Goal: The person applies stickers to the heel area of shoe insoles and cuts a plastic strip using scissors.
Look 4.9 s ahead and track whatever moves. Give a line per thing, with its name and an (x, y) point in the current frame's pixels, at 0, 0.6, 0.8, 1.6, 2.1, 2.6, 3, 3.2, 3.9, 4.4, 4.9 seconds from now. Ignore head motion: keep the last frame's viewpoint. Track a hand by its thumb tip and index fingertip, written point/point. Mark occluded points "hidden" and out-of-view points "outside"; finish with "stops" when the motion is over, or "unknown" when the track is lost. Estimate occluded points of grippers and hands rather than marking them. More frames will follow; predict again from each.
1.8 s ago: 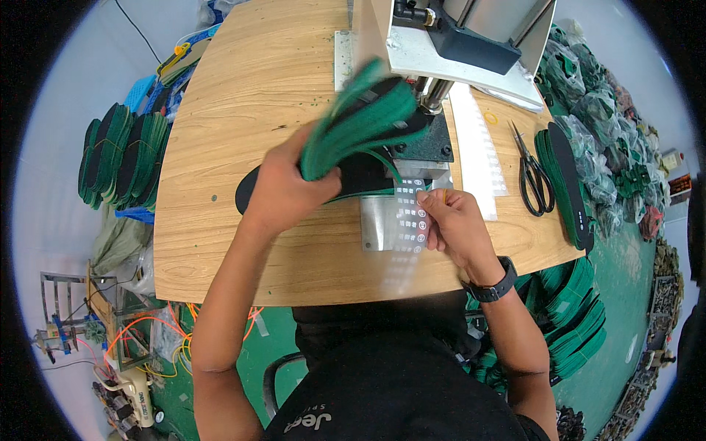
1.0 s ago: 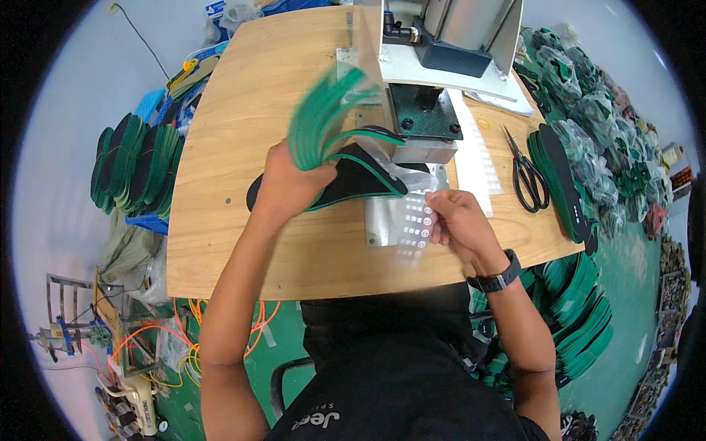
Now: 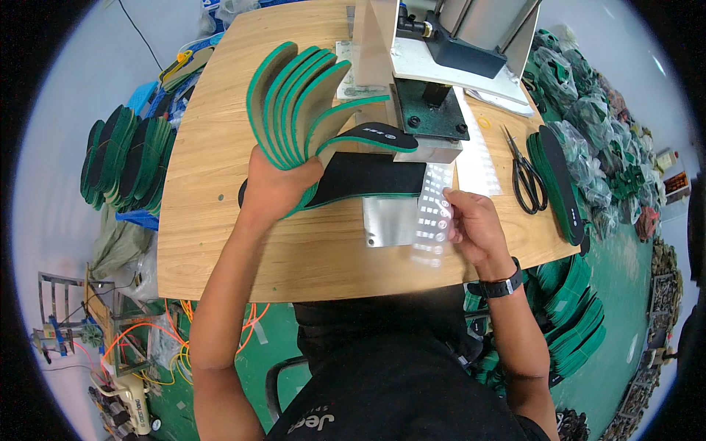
stack of black and green insoles: (314, 149) (311, 148) (313, 148) (340, 161) (304, 148) (312, 151) (346, 165) (338, 160) (306, 144) (303, 145) (319, 151)
clear plastic strip of logo stickers: (434, 215) (411, 213) (412, 214) (421, 219) (412, 215) (409, 220) (412, 219) (426, 215) (412, 209) (410, 218) (414, 209)
left hand: (313, 159)/(312, 143) (316, 159)/(312, 139) (314, 160)/(312, 141) (345, 191)/(334, 139) (311, 163)/(306, 144) (314, 164)/(307, 149) (350, 198)/(332, 126) (346, 195)/(333, 127) (305, 161)/(299, 145) (307, 162)/(300, 145) (319, 170)/(315, 133)
right hand: (445, 190)/(444, 210) (419, 193)/(429, 216) (420, 193)/(429, 215) (435, 193)/(434, 214) (419, 192)/(426, 215) (416, 192)/(424, 218) (422, 200)/(425, 221) (437, 199)/(433, 216) (418, 197)/(426, 221) stops

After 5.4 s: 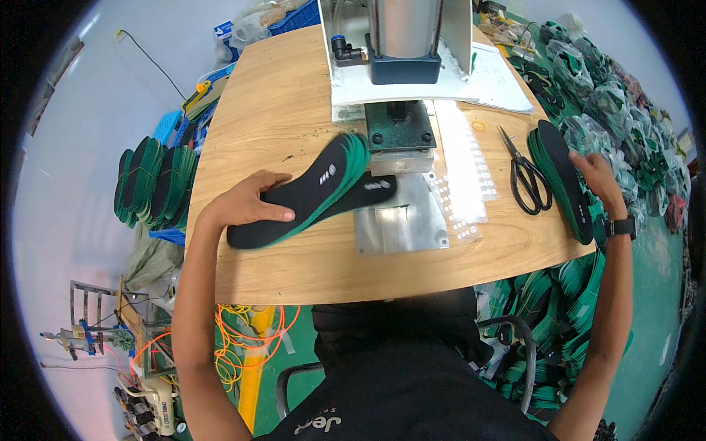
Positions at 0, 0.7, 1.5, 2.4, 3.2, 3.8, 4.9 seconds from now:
stack of black and green insoles: (307, 198) (265, 203) (194, 196) (220, 271) (289, 386) (438, 283) (579, 207)
stack of black and green insoles: (561, 180) (581, 177) (233, 246) (249, 306) (314, 416) (429, 353) (616, 256)
yellow rubber band: hidden hidden hidden hidden (302, 304) (409, 189) (570, 305)
left hand: (289, 218)/(286, 174) (228, 236)/(223, 199) (184, 297)/(146, 244) (179, 275)/(181, 238) (287, 262)/(280, 257) (356, 179)/(373, 191) (504, 349)/(514, 249)
right hand: (565, 161)/(575, 170) (588, 189)/(585, 173) (264, 271)/(235, 183) (276, 315)/(221, 238) (360, 435)/(294, 363) (462, 354)/(483, 255) (611, 272)/(606, 227)

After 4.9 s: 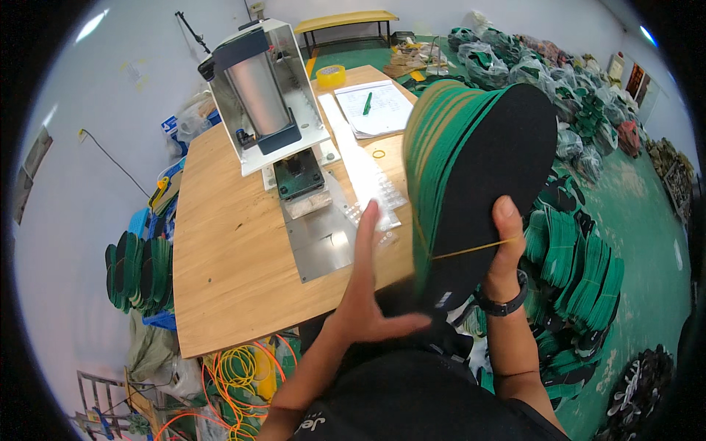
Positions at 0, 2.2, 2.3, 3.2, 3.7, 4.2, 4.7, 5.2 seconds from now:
stack of green insoles with black tops: (158, 270) (158, 270) (158, 270) (148, 270) (155, 281) (106, 278) (252, 271) (240, 275)
banded stack of green and tan insoles: (142, 287) (142, 287) (142, 287) (150, 277) (159, 291) (113, 303) (234, 314) (210, 297)
left hand: (425, 310)/(377, 224) (154, 340)/(149, 331) (152, 332)/(148, 326) (146, 284)/(150, 297) (139, 295)/(141, 304) (80, 295)/(80, 296) (161, 264)/(141, 248) (220, 302)/(178, 277)
right hand: (483, 202)/(477, 173) (363, 294)/(341, 276) (362, 291)/(340, 273) (332, 289)/(323, 286) (332, 288)/(325, 282) (305, 301)/(291, 263) (225, 260)/(238, 240) (248, 308)/(255, 263)

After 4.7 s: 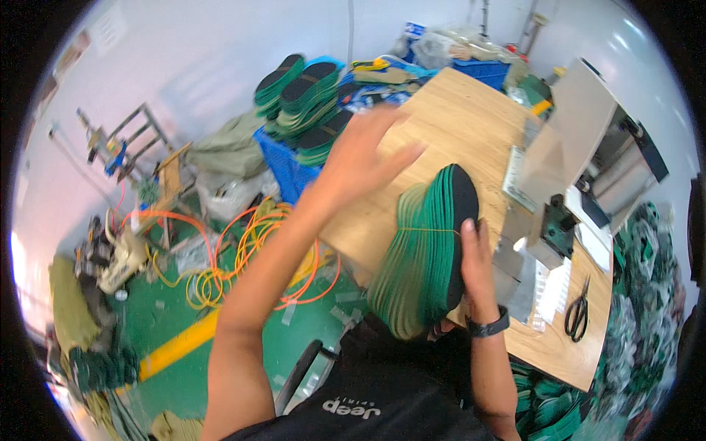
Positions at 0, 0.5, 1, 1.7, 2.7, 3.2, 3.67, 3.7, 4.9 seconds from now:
stack of green insoles with black tops: (449, 240) (450, 235) (445, 235) (452, 230) (494, 244) (503, 265) (470, 280) (472, 278) (475, 287)
banded stack of green and tan insoles: (406, 256) (417, 230) (415, 233) (408, 233) (419, 145) stops
left hand: (420, 155)/(405, 114) (422, 243)/(397, 173) (427, 247)/(417, 199) (416, 245)/(412, 183) (418, 139)/(424, 111) (459, 275)/(494, 266) (413, 281)/(442, 235) (418, 281)/(443, 236) (432, 257)/(432, 233)
right hand: (466, 221)/(471, 211) (430, 269)/(464, 241) (420, 262)/(456, 233) (433, 262)/(462, 231) (496, 302)/(517, 266) (512, 304)/(508, 271) (490, 323)/(514, 276) (490, 322)/(515, 276) (510, 310)/(519, 295)

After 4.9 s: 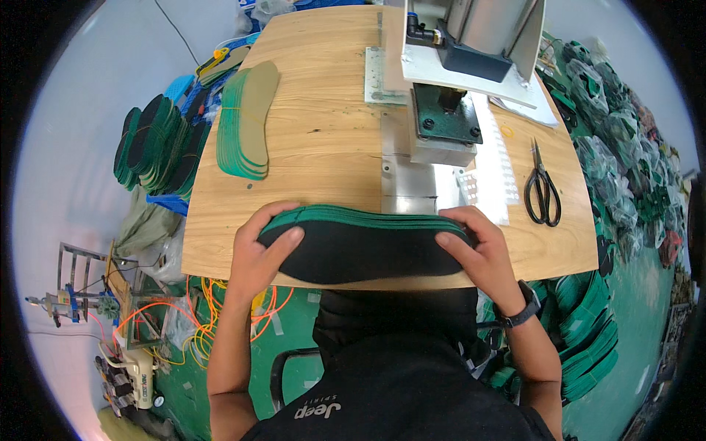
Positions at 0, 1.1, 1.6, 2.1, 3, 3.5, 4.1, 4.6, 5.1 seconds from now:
clear plastic strip of logo stickers: (469, 187) (469, 187) hidden hidden (468, 254) (451, 248) (435, 251) (432, 268) (437, 278)
black scissors: (541, 189) (541, 189) (541, 189) (541, 189) (541, 189) (541, 195) (529, 291) (471, 329) (461, 325)
stack of green insoles with black tops: (365, 245) (369, 234) (377, 187) (372, 170) stops
left hand: (300, 235)/(293, 206) (298, 251)/(284, 172) (307, 210)/(286, 139) (310, 192)/(281, 132) (451, 249)/(443, 257) (441, 253)/(443, 255) (418, 251)/(422, 257) (424, 267)/(423, 272) (432, 273)/(428, 279)
right hand: (441, 242)/(446, 216) (444, 266)/(463, 205) (448, 223)/(468, 176) (441, 195)/(462, 156) (473, 282)/(488, 262) (542, 210)/(554, 199) (519, 338)/(526, 273) (481, 378)/(457, 312) (468, 377)/(446, 305)

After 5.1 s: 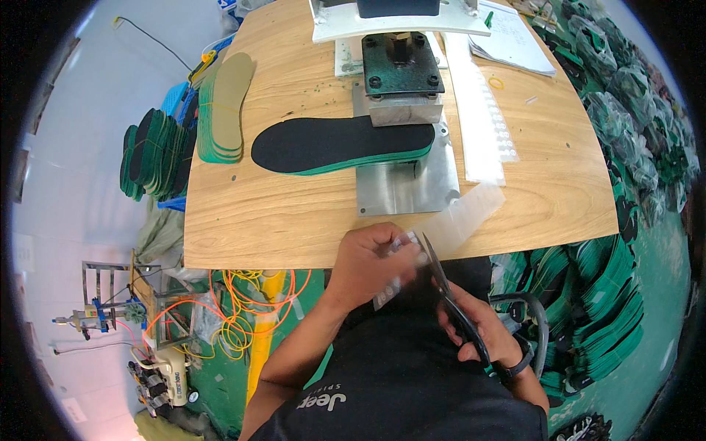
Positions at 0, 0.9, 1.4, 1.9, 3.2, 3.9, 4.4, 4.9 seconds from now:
clear plastic strip of logo stickers: (410, 251) (498, 303) (411, 245) (416, 170) (390, 229) (415, 168) (412, 159) (426, 154)
black scissors: (450, 303) (561, 158) (563, 144) stops
left hand: (412, 245)/(410, 252) (476, 311)/(481, 304) (391, 222)/(408, 211) (358, 166)/(346, 118) (320, 139)/(320, 134) (325, 150)/(325, 139) (357, 163)/(350, 118) (304, 124)/(300, 142)
right hand: (455, 363)/(437, 280) (560, 173)/(575, 153) (416, 246)/(412, 251) (416, 154)/(412, 168) (405, 217)/(409, 237) (421, 152)/(416, 173) (425, 155)/(420, 177) (438, 152)/(433, 173)

